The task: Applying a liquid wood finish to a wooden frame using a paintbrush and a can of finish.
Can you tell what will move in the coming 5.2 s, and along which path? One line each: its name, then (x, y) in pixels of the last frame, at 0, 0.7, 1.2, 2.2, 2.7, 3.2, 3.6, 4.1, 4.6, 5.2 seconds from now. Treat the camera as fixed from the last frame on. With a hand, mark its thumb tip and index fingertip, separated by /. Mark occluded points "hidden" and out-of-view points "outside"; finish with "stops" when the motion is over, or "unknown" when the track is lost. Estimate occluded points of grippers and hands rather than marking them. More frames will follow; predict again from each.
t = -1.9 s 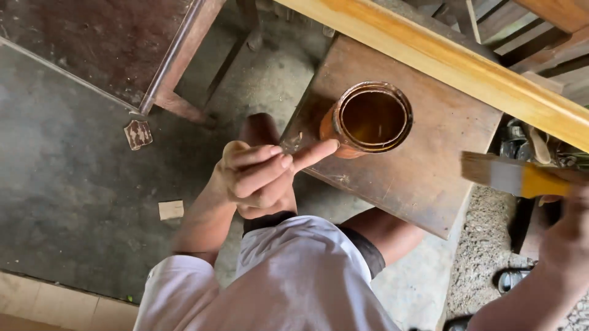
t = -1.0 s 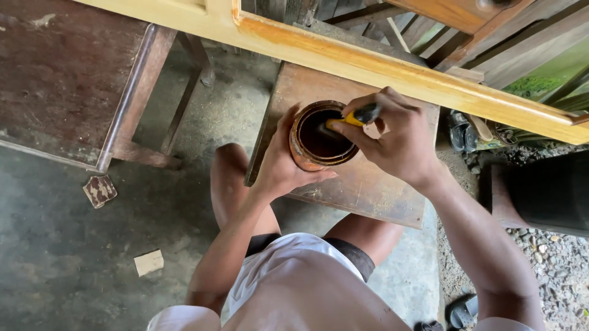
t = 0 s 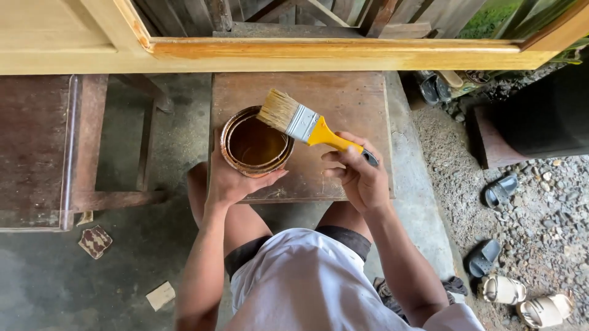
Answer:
orange can of wood finish: (257, 142) (251, 145) (253, 149) (245, 149) (219, 156) (62, 180) outside outside outside (15, 158)
yellow-handled paintbrush: (318, 131) (346, 98) (364, 91) (384, 96) (446, 84) (257, 94) (255, 92) (174, 96) (392, 93) (313, 90)
left hand: (282, 173)/(241, 122) (276, 173)/(239, 127) (276, 175)/(242, 131) (269, 175)/(238, 129) (245, 178)/(207, 137) (121, 191)/(52, 167) (20, 172)/outside (33, 156)/outside (44, 155)/outside (39, 152)/outside
right hand: (352, 147)/(340, 135) (355, 130)/(353, 108) (362, 115)/(363, 94) (390, 117)/(392, 98) (440, 107)/(446, 94) (256, 122)/(261, 108) (269, 126)/(264, 100) (192, 126)/(186, 106) (374, 112)/(379, 101) (320, 113)/(316, 93)

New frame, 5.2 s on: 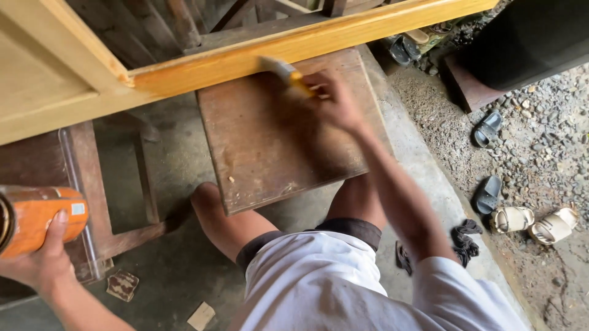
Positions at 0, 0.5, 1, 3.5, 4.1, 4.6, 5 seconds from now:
orange can of wood finish: (39, 221) hidden hidden (45, 221) (3, 201) (14, 205) (8, 221)
yellow-handled paintbrush: (296, 80) (472, 38) (447, 33) (352, 133) (176, 190) (39, 198) outside
right hand: (309, 100)/(300, 82) (470, 60)/(476, 42) (440, 57)/(447, 44) (340, 161)/(334, 148) (231, 210)/(187, 193) (64, 209)/(58, 191) outside

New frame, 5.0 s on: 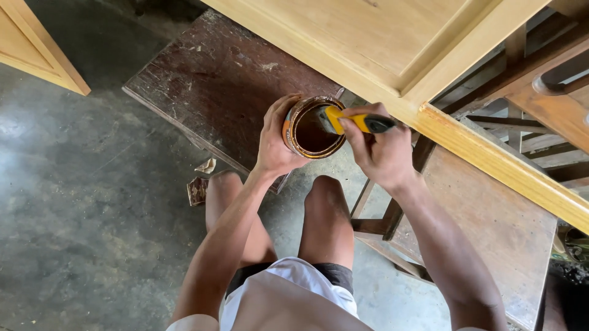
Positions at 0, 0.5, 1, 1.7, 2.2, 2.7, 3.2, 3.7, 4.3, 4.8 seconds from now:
orange can of wood finish: (314, 128) (314, 126) (311, 120) (303, 111) (298, 108) (295, 106) (299, 105) stops
yellow-handled paintbrush: (348, 121) (341, 116) (377, 108) (367, 111) (347, 119) (353, 112) (440, 127) (452, 113) (469, 93) (522, 68)
left hand: (327, 143)/(298, 101) (327, 138)/(299, 99) (322, 137)/(293, 95) (321, 135)/(287, 88) (318, 137)/(281, 89) (320, 133)/(283, 91) (318, 135)/(282, 90) (318, 134)/(285, 94) (319, 133)/(284, 92) (319, 134)/(284, 89)
right hand: (343, 121)/(345, 111) (332, 110)/(334, 110) (404, 103)/(384, 100) (383, 127)/(387, 117) (353, 136)/(362, 129) (365, 125)/(365, 119) (444, 135)/(450, 139) unknown

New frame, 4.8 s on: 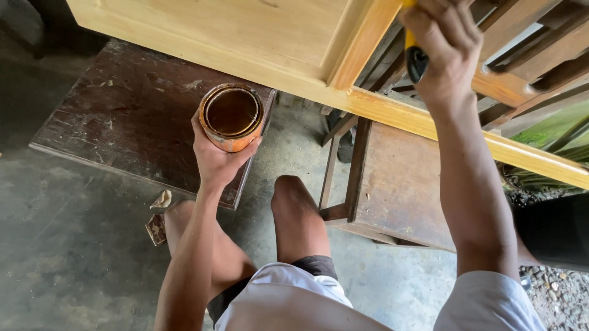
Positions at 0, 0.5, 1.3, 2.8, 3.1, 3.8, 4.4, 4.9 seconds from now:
yellow-handled paintbrush: (412, 39) (374, 46) (332, 118) (519, 53) hidden hidden (403, 83) (401, 84)
left hand: (258, 140)/(209, 105) (259, 139)/(211, 104) (259, 140)/(209, 106) (256, 141)/(216, 110) (254, 140)/(218, 110) (259, 141)/(226, 110) (260, 137)/(229, 106) (260, 136)/(229, 105)
right hand: (410, 12)/(404, 16) (393, 45)/(376, 51) (355, 133)/(326, 125) (485, 27)/(497, 33) unknown

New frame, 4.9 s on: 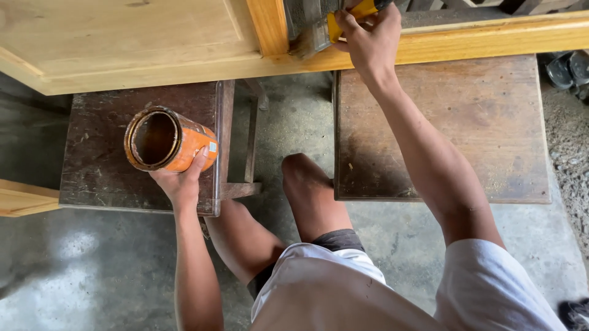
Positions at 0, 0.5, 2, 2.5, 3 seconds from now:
yellow-handled paintbrush: (339, 24) hidden hidden outside hidden

